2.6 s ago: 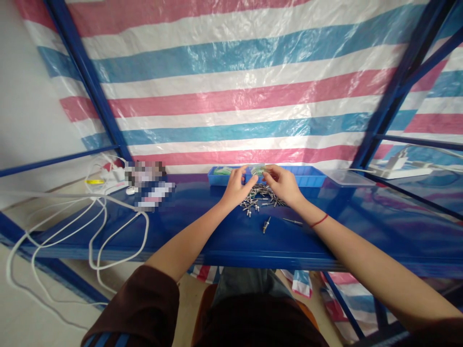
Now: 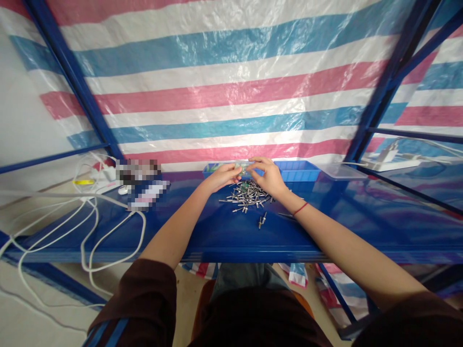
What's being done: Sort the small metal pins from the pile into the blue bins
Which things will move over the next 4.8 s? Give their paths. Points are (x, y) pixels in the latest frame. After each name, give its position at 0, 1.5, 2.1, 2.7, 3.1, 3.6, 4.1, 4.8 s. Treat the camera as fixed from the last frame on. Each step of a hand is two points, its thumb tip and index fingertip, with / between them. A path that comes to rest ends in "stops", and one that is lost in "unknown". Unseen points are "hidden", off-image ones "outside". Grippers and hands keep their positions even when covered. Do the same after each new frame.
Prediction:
small green packet: hidden hidden (246, 185) (246, 181) (250, 172) (245, 168) (251, 170) (223, 167)
left hand: (244, 168)/(243, 171) (247, 185)/(248, 183) (244, 190)/(249, 181) (247, 183)/(247, 182) (249, 174)/(245, 178) (248, 170)/(246, 169) (248, 177)/(254, 170) (219, 168)/(216, 166)
right hand: (253, 171)/(247, 171) (249, 184)/(251, 185) (244, 189)/(250, 186) (252, 183)/(250, 177) (251, 176)/(254, 176) (259, 169)/(251, 170) (258, 167)/(261, 164) (266, 161)/(267, 159)

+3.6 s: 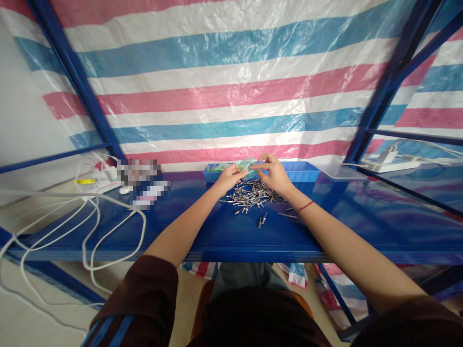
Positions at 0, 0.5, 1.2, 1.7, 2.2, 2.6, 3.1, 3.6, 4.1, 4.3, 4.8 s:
small green packet: (245, 169) (251, 171) (223, 167) stops
small metal pin: hidden hidden hidden hidden hidden (277, 182) (270, 181) (263, 177) (264, 175) (263, 173) hidden
left hand: (248, 171)/(247, 169) (248, 177)/(254, 171) (219, 169)/(217, 166) (244, 174)/(244, 166) (260, 193)/(260, 190) (261, 193)/(261, 191) (266, 191)/(265, 188) (267, 181)/(265, 185) (264, 179)/(262, 178) (261, 177)/(259, 173) (258, 180)/(259, 178)
right hand: (259, 170)/(251, 171) (258, 168)/(261, 165) (266, 162)/(266, 160) (281, 199)/(276, 192) (279, 192)/(276, 188) (277, 187)/(276, 181) (269, 184)/(270, 174) (264, 178)/(266, 176) (267, 175)/(265, 176) (266, 174)/(265, 178) (275, 173)/(274, 177)

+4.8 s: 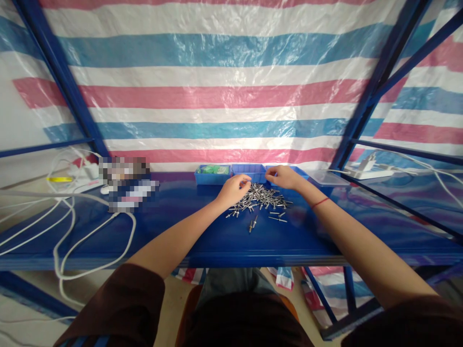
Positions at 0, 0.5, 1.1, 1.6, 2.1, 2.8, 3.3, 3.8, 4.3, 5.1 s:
small metal pin: hidden (274, 189) (258, 180) (257, 177) (264, 162) hidden hidden hidden hidden hidden
small metal pin: hidden hidden hidden hidden hidden (270, 190) (269, 182) (259, 182) (257, 176) (261, 170)
left hand: (250, 184)/(251, 182) (252, 188)/(255, 189) (259, 185)/(256, 180) (254, 180)/(255, 177) (253, 180)/(254, 178) (255, 214)/(252, 214) (258, 196)/(258, 191) (258, 183)/(257, 183) (253, 179)/(254, 178) (247, 183)/(250, 182)
right hand: (266, 178)/(265, 181) (277, 190)/(273, 191) (261, 180)/(260, 181) (259, 180)/(258, 177) (262, 165)/(261, 163) (274, 192)/(271, 194) (268, 186)/(267, 187) (258, 184)/(257, 184) (261, 179)/(260, 176) (267, 173)/(259, 173)

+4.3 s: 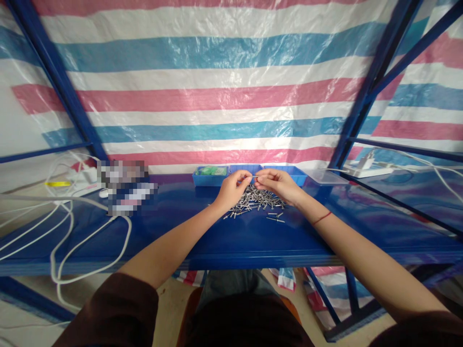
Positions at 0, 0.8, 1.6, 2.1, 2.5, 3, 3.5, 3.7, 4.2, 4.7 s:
small metal pin: hidden hidden (270, 190) (256, 182) (255, 181) (255, 176) (255, 167) hidden hidden hidden
small metal pin: hidden hidden hidden hidden hidden hidden hidden hidden (264, 188) (253, 187)
left hand: (250, 179)/(252, 179) (245, 184)/(248, 183) (255, 197)/(252, 193) (255, 188)/(254, 183) (254, 182)/(254, 182) (250, 180)/(251, 179) (249, 185)/(250, 184) (251, 189)/(253, 188) (252, 192)/(255, 192) (255, 192)/(253, 195)
right hand: (258, 179)/(257, 176) (265, 173)/(257, 173) (274, 195)/(269, 195) (259, 186)/(258, 186) (256, 187)/(253, 185) (258, 181)/(257, 175) (257, 169)/(253, 164) (264, 178)/(259, 180) (267, 192)/(265, 193) (256, 190)/(252, 189)

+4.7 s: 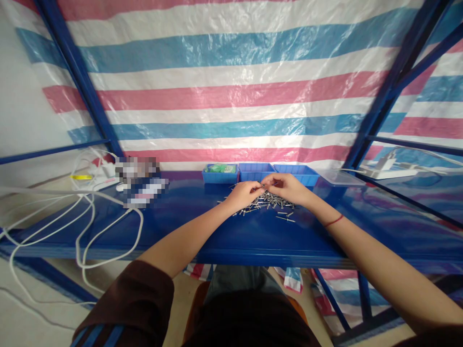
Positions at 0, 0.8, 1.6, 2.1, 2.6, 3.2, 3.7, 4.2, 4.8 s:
small metal pin: hidden hidden (277, 191) (276, 184) (264, 181) (261, 173) hidden hidden hidden
small metal pin: hidden hidden hidden hidden hidden hidden hidden (279, 193) (263, 180)
left hand: (265, 190)/(263, 193) (262, 182)/(258, 183) (258, 190)/(259, 191) (260, 192)/(262, 192) (266, 187)/(266, 191) (259, 181)/(260, 181) (258, 187)/(261, 188) (260, 189)/(263, 191) (264, 185)/(264, 186)
right hand: (266, 188)/(262, 187) (266, 180)/(261, 181) (276, 193)/(278, 196) (277, 186)/(276, 189) (262, 180)/(265, 179) (265, 174)/(262, 173) (276, 178)/(274, 181) (281, 195)/(280, 197) (264, 182)/(263, 177)

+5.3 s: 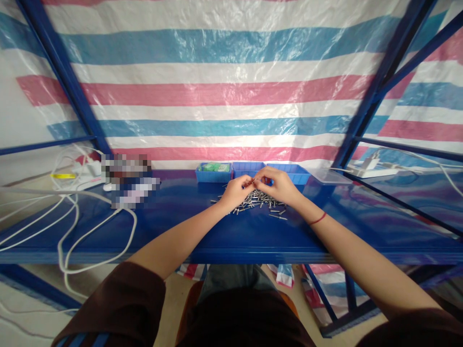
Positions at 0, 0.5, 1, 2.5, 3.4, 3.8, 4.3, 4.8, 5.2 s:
small metal pin: (253, 181) (257, 168) hidden hidden hidden hidden hidden hidden hidden
small metal pin: hidden hidden hidden hidden hidden hidden (274, 190) (258, 181) (258, 177)
left hand: (257, 184)/(255, 187) (253, 180)/(253, 179) (254, 185)/(256, 186) (252, 178)/(253, 176) (253, 183)/(254, 178) (254, 186)/(257, 183) (255, 188)/(258, 185) (258, 182)/(256, 182) (256, 180)/(256, 179)
right hand: (257, 182)/(255, 183) (259, 169)/(257, 172) (273, 184)/(270, 187) (257, 177)/(257, 173) (278, 188)/(274, 191) (284, 199)/(282, 200) (278, 191)/(273, 194) (257, 184)/(258, 183) (259, 179)/(258, 179)

